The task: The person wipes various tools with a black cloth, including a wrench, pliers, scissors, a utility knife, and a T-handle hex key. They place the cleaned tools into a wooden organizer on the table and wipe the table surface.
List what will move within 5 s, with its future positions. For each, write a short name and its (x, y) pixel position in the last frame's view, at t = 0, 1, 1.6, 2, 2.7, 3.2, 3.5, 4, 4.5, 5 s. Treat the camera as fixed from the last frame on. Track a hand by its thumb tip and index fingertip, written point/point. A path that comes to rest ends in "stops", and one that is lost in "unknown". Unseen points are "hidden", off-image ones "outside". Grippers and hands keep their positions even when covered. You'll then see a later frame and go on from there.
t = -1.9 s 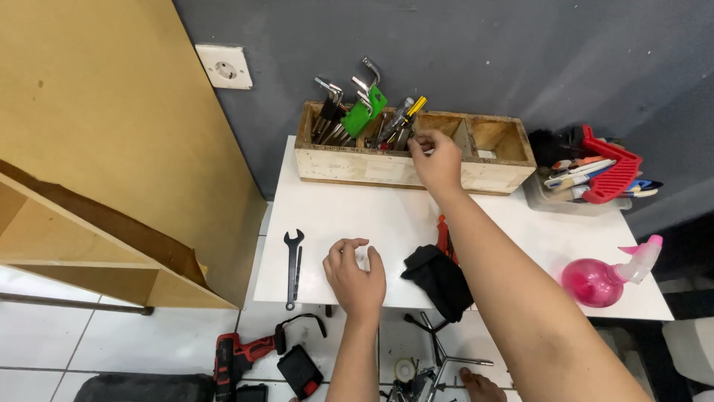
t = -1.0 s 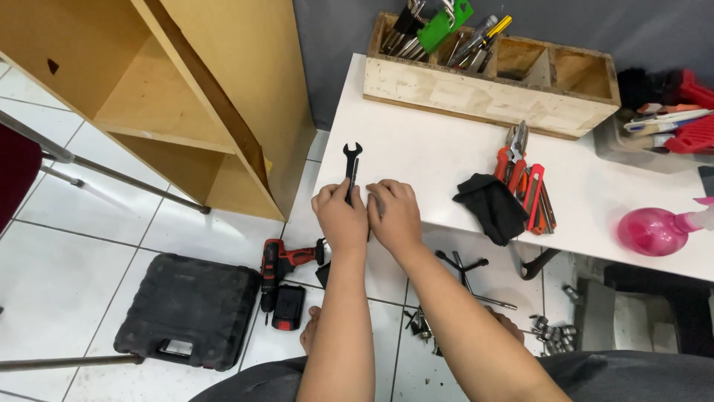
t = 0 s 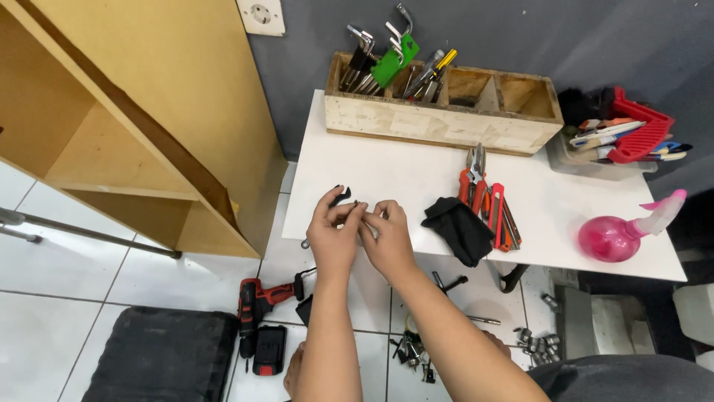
black wrench: (335, 203) (335, 203) (335, 203) (335, 203) (325, 225) (371, 207) (386, 171) (451, 72) (441, 86) (438, 86)
thin dark metal bit: (360, 212) (438, 75) hidden hidden hidden hidden hidden hidden hidden hidden
left hand: (364, 208)/(346, 188) (375, 198)/(365, 191) (375, 198)/(367, 190) (351, 197)/(351, 192) (332, 233)/(324, 228) (363, 227)/(361, 218) (366, 205)/(364, 197) (367, 199)/(370, 194) (369, 204)/(374, 199) (371, 204)/(374, 199)
right hand: (359, 221)/(356, 219) (442, 90)/(445, 66) (442, 92)/(440, 85) (390, 167)/(388, 158) (345, 234)/(351, 222) (367, 195)/(362, 198) (398, 146)/(405, 141) (475, 54)/(476, 51) (455, 74)/(453, 75) (450, 81)/(453, 79)

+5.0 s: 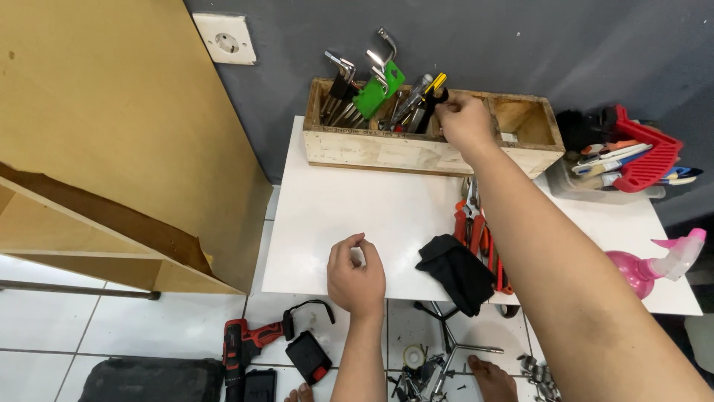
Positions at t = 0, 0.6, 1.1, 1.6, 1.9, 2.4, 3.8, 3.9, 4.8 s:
black cloth: (456, 272) (456, 272) (453, 271) (474, 282) (494, 264) (529, 248) (483, 246) (478, 257) (475, 251)
red-handled snips: (472, 213) (472, 213) (472, 213) (472, 213) (472, 213) (466, 215) (432, 209) (427, 224) (406, 230)
left hand: (360, 247)/(363, 242) (378, 241)/(377, 237) (441, 266)/(431, 249) (463, 261)/(419, 229) (468, 235)/(439, 211) (452, 243)/(438, 241) (458, 230)/(439, 239) (417, 210)/(406, 212) (375, 210)/(398, 207)
right hand: (441, 108)/(443, 103) (448, 125)/(459, 116) (448, 260)/(449, 241) (465, 266)/(466, 245) (491, 241)/(472, 214) (507, 214)/(508, 209) (448, 199)/(451, 232) (442, 211)/(446, 237) (436, 246)/(422, 222)

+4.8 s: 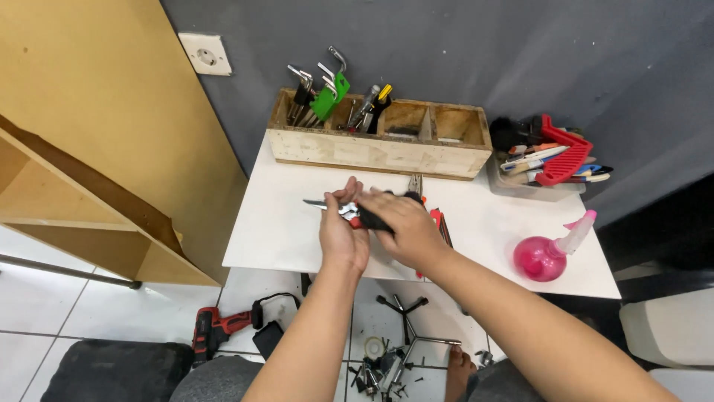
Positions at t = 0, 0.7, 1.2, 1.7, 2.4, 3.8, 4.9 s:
black cloth: (383, 214) (386, 238) (390, 220) (378, 222) (402, 185) (403, 210) (383, 225)
red-handled snips: (351, 213) (361, 203) (367, 202) (377, 238) (387, 239) (381, 205) (331, 202)
left hand: (325, 196)/(344, 193) (354, 193)/(368, 186) (363, 191)/(372, 188) (367, 198)/(391, 222) (377, 211)/(406, 236) (376, 209)/(381, 229) (303, 191)/(329, 189)
right hand: (370, 223)/(356, 200) (365, 205)/(360, 219) (367, 229)/(385, 237) (375, 229)/(368, 197) (405, 177)/(398, 152) (385, 204)/(386, 223) (370, 225)/(369, 218)

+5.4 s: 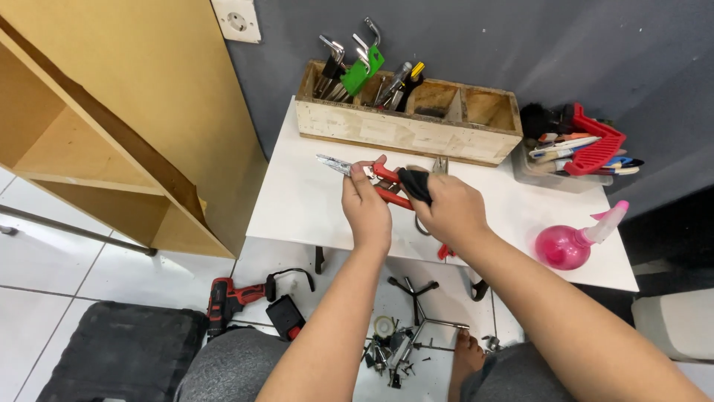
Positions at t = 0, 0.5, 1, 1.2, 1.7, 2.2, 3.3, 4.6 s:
black cloth: (416, 185) (411, 203) (421, 220) (420, 203) (419, 210) (424, 217) stops
red-handled snips: (371, 178) (373, 178) (388, 178) (386, 178) (377, 179) (394, 179) (389, 181) (383, 186)
left hand: (350, 170)/(370, 168) (355, 167)/(377, 168) (373, 158)/(396, 164) (371, 162)/(392, 167) (361, 162)/(381, 171) (388, 165)/(406, 176) (373, 161)/(396, 167) (373, 174)/(388, 176)
right hand: (409, 193)/(423, 193) (411, 203)/(419, 201) (403, 191)/(402, 196) (408, 186)/(422, 212) (417, 164)/(387, 181) (421, 174)/(412, 191) (422, 180)/(410, 191) (401, 196)/(407, 199)

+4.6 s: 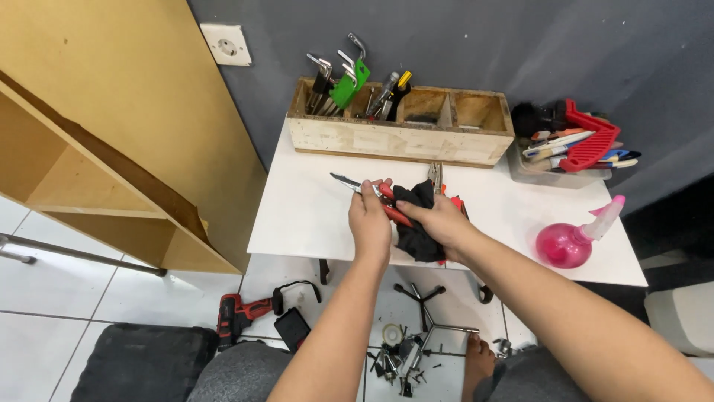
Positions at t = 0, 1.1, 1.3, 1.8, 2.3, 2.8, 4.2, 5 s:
black cloth: (418, 221) (420, 209) (409, 206) (395, 220) (399, 225) (402, 210) stops
red-handled snips: (377, 195) (361, 179) (338, 182) (366, 194) (376, 179) (457, 105) (432, 109) (429, 110)
left hand: (365, 184)/(381, 185) (344, 175)/(361, 175) (319, 176)/(334, 176) (369, 187)/(357, 185) (383, 177)/(368, 174) (411, 213)/(388, 198) (409, 216)/(391, 199) (400, 210)/(393, 203)
right hand: (394, 204)/(401, 206) (417, 163)/(415, 189) (422, 163)/(408, 181) (394, 198)/(408, 180) (405, 178)/(402, 182) (491, 89)/(490, 94) (440, 83)/(453, 83) (428, 150)/(437, 136)

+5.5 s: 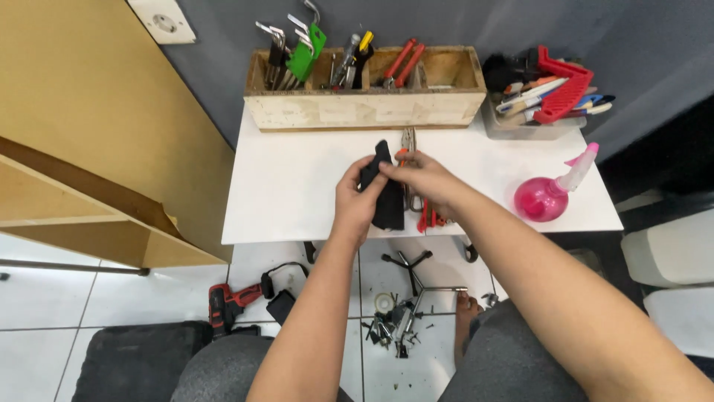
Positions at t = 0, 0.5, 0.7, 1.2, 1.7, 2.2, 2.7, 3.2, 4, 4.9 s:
black cloth: (384, 188) (398, 195) (401, 187) (415, 197) (415, 190) (448, 202) (443, 199) (442, 203) (427, 200) (371, 190)
orange-handled pliers: (407, 154) (407, 154) (407, 154) (407, 154) (407, 154) (407, 154) (409, 158) (405, 158) (382, 168) (348, 184)
metal scissors: (412, 174) (412, 174) (412, 174) (412, 174) (412, 174) (410, 168) (400, 168) (369, 165) (347, 157) (347, 157)
red utility knife: (425, 212) (425, 212) (425, 212) (425, 212) (425, 212) (417, 204) (398, 217) stops
left hand: (386, 171)/(378, 158) (396, 178)/(372, 147) (396, 185)/(381, 143) (383, 199)/(394, 170) (410, 188)/(403, 184) (393, 176)/(389, 169) (388, 175)/(388, 176) (353, 173)/(357, 174) (373, 152)/(361, 163) (346, 174)/(338, 170)
right hand: (377, 167)/(394, 161) (402, 188)/(399, 174) (398, 192)/(393, 183) (431, 189)/(424, 197) (435, 164)/(433, 136) (415, 183)/(415, 167) (411, 183)/(423, 170) (400, 171)/(418, 176) (390, 182)/(401, 187) (362, 178)/(361, 173)

